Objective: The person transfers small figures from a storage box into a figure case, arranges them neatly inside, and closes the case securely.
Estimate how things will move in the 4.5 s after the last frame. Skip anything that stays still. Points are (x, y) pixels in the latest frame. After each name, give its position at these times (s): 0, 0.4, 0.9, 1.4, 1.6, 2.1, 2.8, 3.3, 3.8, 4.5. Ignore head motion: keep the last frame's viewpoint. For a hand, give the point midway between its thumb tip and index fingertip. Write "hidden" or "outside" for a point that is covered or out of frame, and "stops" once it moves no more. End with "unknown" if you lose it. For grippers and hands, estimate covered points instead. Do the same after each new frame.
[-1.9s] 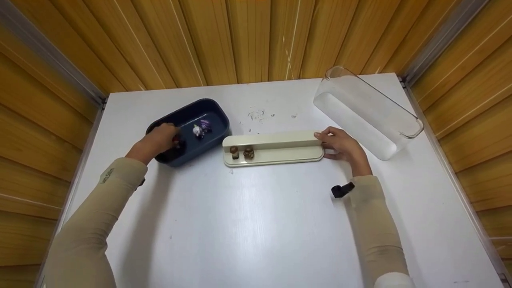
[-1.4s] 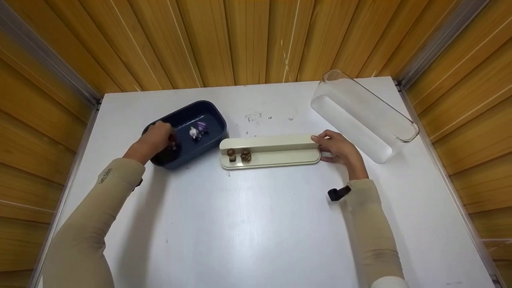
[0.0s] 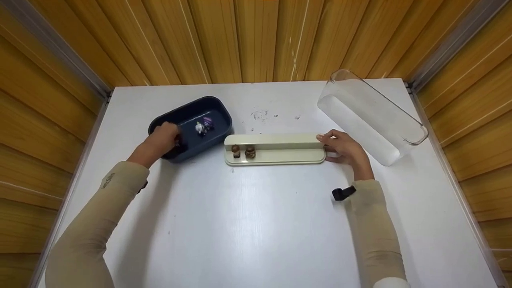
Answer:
small red, black and white figure: (178, 142) (168, 135) (173, 132) (176, 129) (176, 129) (188, 132) (210, 140) (213, 142) (228, 149) (269, 150)
left hand: (180, 142) (173, 137) (177, 134) (181, 132) (182, 131) (193, 134) (216, 142) (218, 146) (234, 151) (273, 153)

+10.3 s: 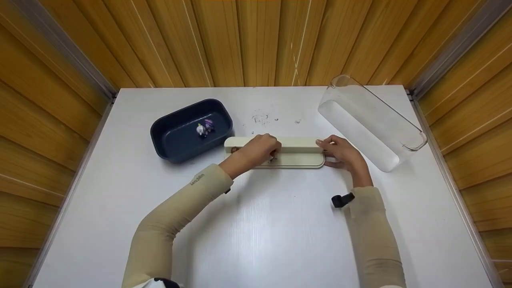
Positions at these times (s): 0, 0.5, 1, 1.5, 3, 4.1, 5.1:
left hand: (278, 156) (277, 156) (277, 156) (277, 157) (209, 128) (201, 126) (202, 127)

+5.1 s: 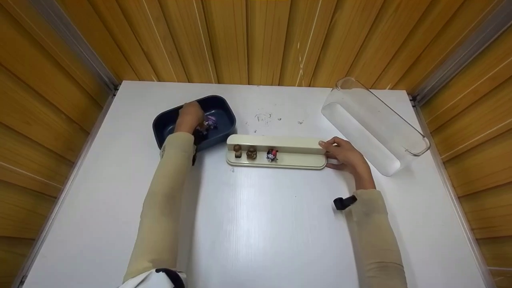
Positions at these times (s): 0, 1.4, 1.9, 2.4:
small white figure: (202, 128) (202, 128) (217, 127) hidden
left hand: (205, 123) (207, 131) (222, 130) unknown

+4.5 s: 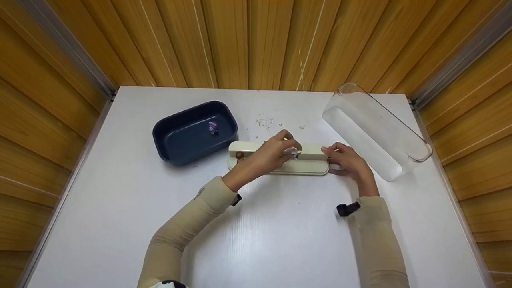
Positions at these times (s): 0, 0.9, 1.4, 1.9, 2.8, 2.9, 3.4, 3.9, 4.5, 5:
small white figure: (294, 153) (301, 160) hidden hidden (291, 162) stops
left hand: (302, 157) (307, 164) (304, 168) (302, 164) (300, 156) (297, 151) (253, 128) (220, 127) (217, 133) (216, 134)

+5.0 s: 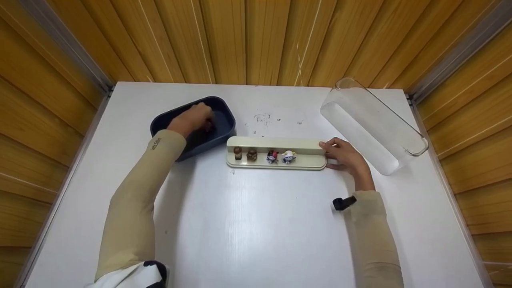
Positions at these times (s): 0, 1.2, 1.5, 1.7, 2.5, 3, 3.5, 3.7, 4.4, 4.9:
small purple figure: (208, 125) (211, 125) (216, 121) (219, 120) (249, 134) (268, 146) (277, 156) (284, 157) (303, 163) (308, 163)
left hand: (214, 129) (216, 129) (223, 123) (226, 123) (255, 136) (274, 149) (283, 157) (288, 159) (308, 165) (313, 165)

